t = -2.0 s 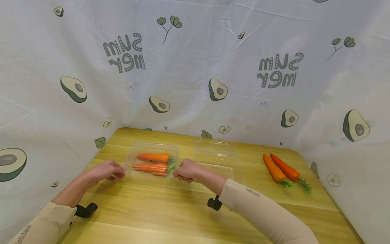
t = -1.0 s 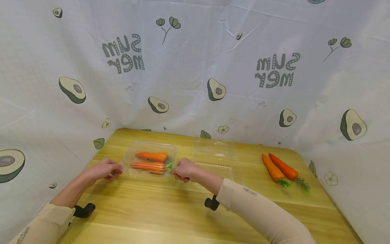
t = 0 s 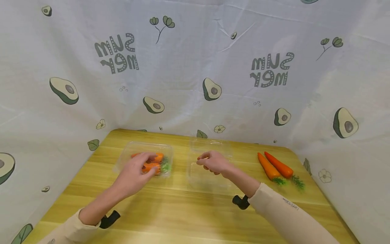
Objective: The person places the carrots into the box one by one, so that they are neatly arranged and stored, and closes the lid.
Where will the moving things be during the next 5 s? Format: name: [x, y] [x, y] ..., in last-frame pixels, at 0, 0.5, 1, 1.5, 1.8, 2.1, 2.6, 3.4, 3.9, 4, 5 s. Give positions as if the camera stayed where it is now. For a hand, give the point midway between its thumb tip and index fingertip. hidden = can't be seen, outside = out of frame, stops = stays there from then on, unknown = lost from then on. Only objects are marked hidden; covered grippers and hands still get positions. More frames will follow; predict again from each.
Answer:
orange carrot with green top: [269, 168] [269, 168] [269, 168] [269, 168] [269, 168] [269, 168] [272, 169] [273, 169] [271, 169] [270, 169] [247, 159]
left hand: [164, 163] [192, 176] [198, 171] stops
right hand: [203, 163] [227, 161] [246, 162] [259, 163] [270, 163] [279, 166] [284, 171] [285, 177] [284, 174] [283, 173] [261, 164]

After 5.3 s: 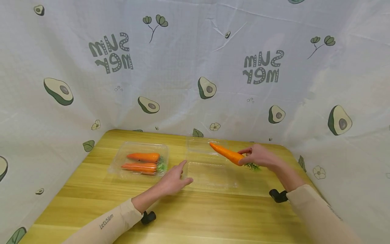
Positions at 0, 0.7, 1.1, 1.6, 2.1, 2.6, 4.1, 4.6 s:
orange carrot with green top: [229, 155] [208, 165] stops
right hand: [245, 161] [225, 167] [224, 166] [224, 163] [240, 154] [265, 152] [292, 167] [292, 170]

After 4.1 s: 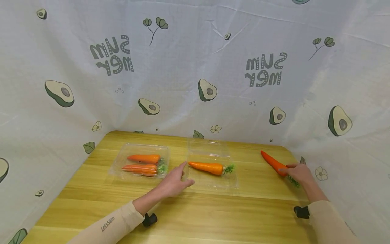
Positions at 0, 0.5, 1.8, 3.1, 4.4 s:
red-orange carrot with green top: [275, 165] [277, 165] [258, 153] [221, 165] [208, 175]
right hand: [293, 169] [294, 172] [274, 159] [238, 168] [226, 177]

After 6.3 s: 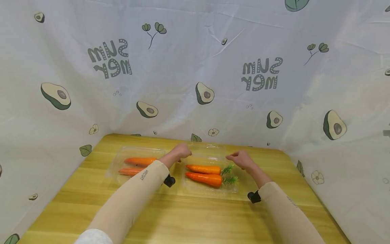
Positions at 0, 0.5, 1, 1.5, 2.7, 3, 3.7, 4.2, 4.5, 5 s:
left hand: [196, 155] [197, 154] [195, 154] [194, 149] [193, 146] [192, 149] [192, 156] [189, 162] [191, 167] [191, 173]
right hand: [235, 158] [233, 158] [234, 156] [236, 154] [238, 152] [239, 154] [242, 160] [240, 168] [242, 170] [244, 175]

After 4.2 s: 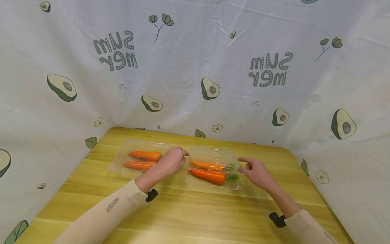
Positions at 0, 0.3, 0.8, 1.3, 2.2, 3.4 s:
left hand: [194, 158] [196, 163] [195, 169] [195, 180] stops
right hand: [245, 165] [246, 168] [249, 172] [247, 183] [243, 186] [242, 188]

